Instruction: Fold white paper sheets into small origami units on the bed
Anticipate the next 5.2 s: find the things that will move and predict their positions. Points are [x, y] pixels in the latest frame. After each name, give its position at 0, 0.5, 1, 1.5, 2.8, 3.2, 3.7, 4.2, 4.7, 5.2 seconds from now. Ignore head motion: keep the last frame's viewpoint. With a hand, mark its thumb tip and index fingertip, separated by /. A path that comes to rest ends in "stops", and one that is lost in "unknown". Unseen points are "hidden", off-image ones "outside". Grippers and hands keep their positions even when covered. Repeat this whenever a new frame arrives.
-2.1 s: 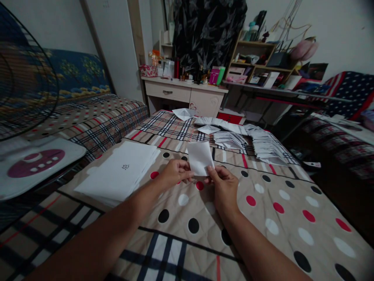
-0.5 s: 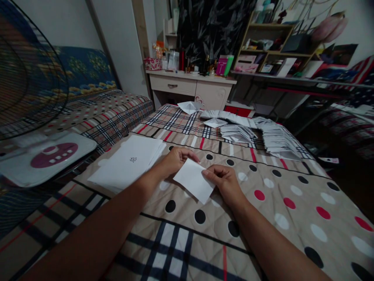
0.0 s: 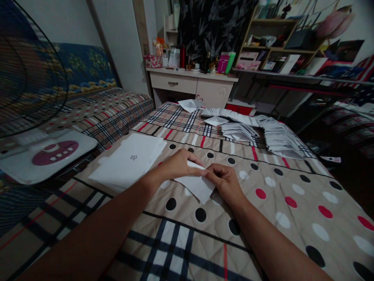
folded white paper sheet: [197, 182] [195, 182] [213, 150] [212, 157] [209, 157] [208, 158] [206, 164] [206, 144] [217, 154] [211, 151]
left hand: [206, 174]/[203, 168] [196, 159]/[190, 161] [204, 157]/[200, 161] [196, 155]/[195, 159] [186, 155]/[195, 155] [191, 154]/[196, 157] [194, 147]/[195, 149] [200, 148]/[195, 152] [211, 160]/[205, 168] [199, 150]/[196, 162]
right hand: [202, 171]/[207, 180] [203, 172]/[206, 180] [213, 162]/[216, 161] [219, 158]/[220, 163] [222, 161]/[227, 150] [217, 158]/[226, 152] [212, 164]/[217, 153] [209, 163]/[211, 157] [212, 161]/[214, 167] [219, 156]/[216, 170]

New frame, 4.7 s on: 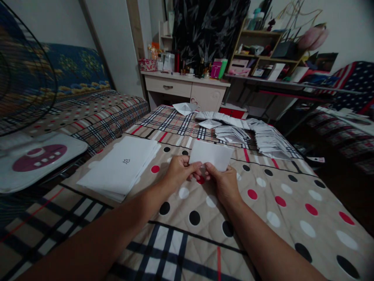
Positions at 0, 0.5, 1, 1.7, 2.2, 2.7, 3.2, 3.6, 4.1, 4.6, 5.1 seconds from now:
folded white paper sheet: [210, 156] [205, 153] [204, 151] [198, 160] [200, 160] [204, 159] [200, 163] [199, 162] [200, 161] [200, 158] [199, 158]
left hand: [204, 162]/[199, 170] [192, 153]/[190, 165] [187, 150]/[187, 155] [195, 160]/[201, 153] [193, 160]/[201, 153] [198, 172]/[200, 177] [193, 179]/[201, 181] [193, 180]/[200, 182] [197, 180]/[197, 180] [193, 168]/[187, 172] [193, 168]/[185, 173]
right hand: [205, 163]/[208, 169] [212, 158]/[209, 172] [213, 160]/[213, 166] [206, 164]/[205, 169] [209, 161]/[209, 176] [213, 159]/[216, 159] [212, 164]/[213, 164] [210, 169]/[211, 169] stops

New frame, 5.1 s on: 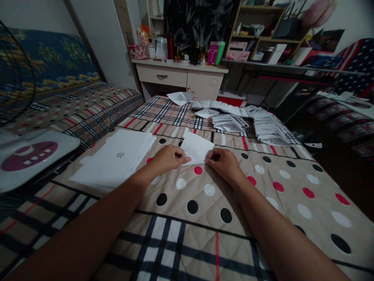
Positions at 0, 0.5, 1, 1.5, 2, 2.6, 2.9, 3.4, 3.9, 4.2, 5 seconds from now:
left hand: [190, 159]/[182, 164] [182, 171]/[186, 169] [194, 177]/[191, 169] [189, 161]/[181, 168] [188, 160]/[183, 165] [187, 160]/[183, 162] [186, 161]/[184, 158] [192, 162]/[188, 158] [190, 169]/[186, 159] [182, 170]/[186, 160] [189, 160]/[189, 161]
right hand: [207, 161]/[208, 161] [207, 161]/[208, 161] [207, 161]/[208, 161] [207, 161]/[208, 161] [207, 161]/[208, 161] [207, 161]/[208, 161] [207, 161]/[208, 161] [206, 158]/[207, 161] [205, 162]/[209, 160] [207, 157]/[216, 144] [214, 158]/[212, 150]

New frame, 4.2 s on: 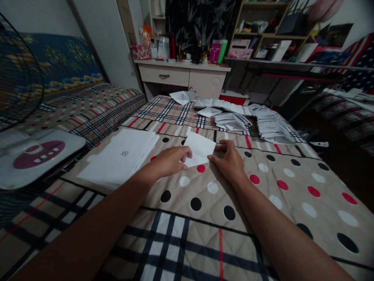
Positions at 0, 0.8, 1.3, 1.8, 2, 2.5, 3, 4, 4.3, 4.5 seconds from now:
left hand: [185, 168]/[189, 158] [192, 158]/[192, 159] [191, 159]/[194, 161] [191, 162]/[198, 160] [191, 162]/[194, 159] [194, 163]/[192, 163] [194, 162]/[193, 163] [194, 159]/[193, 157] stops
right hand: [210, 155]/[219, 143] [217, 156]/[215, 149] [220, 153]/[214, 147] [208, 160]/[203, 158] [210, 161]/[205, 158] [203, 165]/[203, 166] stops

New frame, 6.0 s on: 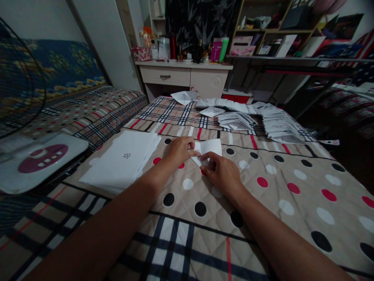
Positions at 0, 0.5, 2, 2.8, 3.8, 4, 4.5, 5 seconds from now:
folded white paper sheet: [204, 150] [204, 149] [206, 155] [209, 155] stops
left hand: [199, 154]/[193, 149] [197, 157]/[195, 154] [202, 165]/[194, 150] [198, 164]/[201, 165] [199, 165]/[200, 166] [201, 164]/[199, 165] [201, 164]/[209, 159] [196, 166]/[203, 164]
right hand: [204, 167]/[202, 160] [204, 166]/[202, 161] [225, 158]/[214, 151] [217, 177]/[206, 174] [215, 160]/[217, 162] [215, 161]/[220, 161] [216, 160]/[221, 159] [218, 158]/[221, 157]

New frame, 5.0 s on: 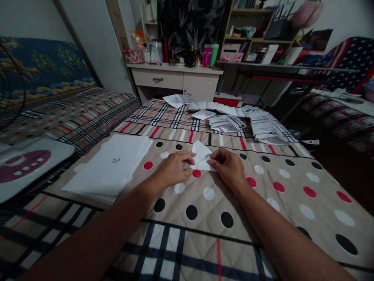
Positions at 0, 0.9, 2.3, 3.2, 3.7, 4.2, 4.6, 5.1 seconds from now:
folded white paper sheet: [202, 157] [200, 157] [204, 158] [205, 159] [206, 158] [201, 163] [196, 173] [194, 184]
left hand: [187, 169]/[194, 166] [191, 167]/[191, 170] [194, 169]/[204, 167] [193, 169]/[204, 167] [193, 167]/[193, 145] [191, 153]/[187, 152] [192, 154]/[186, 156] [196, 159]/[195, 163]
right hand: [209, 160]/[212, 159] [207, 161]/[210, 158] [216, 151]/[219, 151] [219, 166]/[221, 164] [209, 156]/[215, 157] [207, 151]/[209, 158] [207, 166]/[213, 168] [193, 174]/[202, 178]

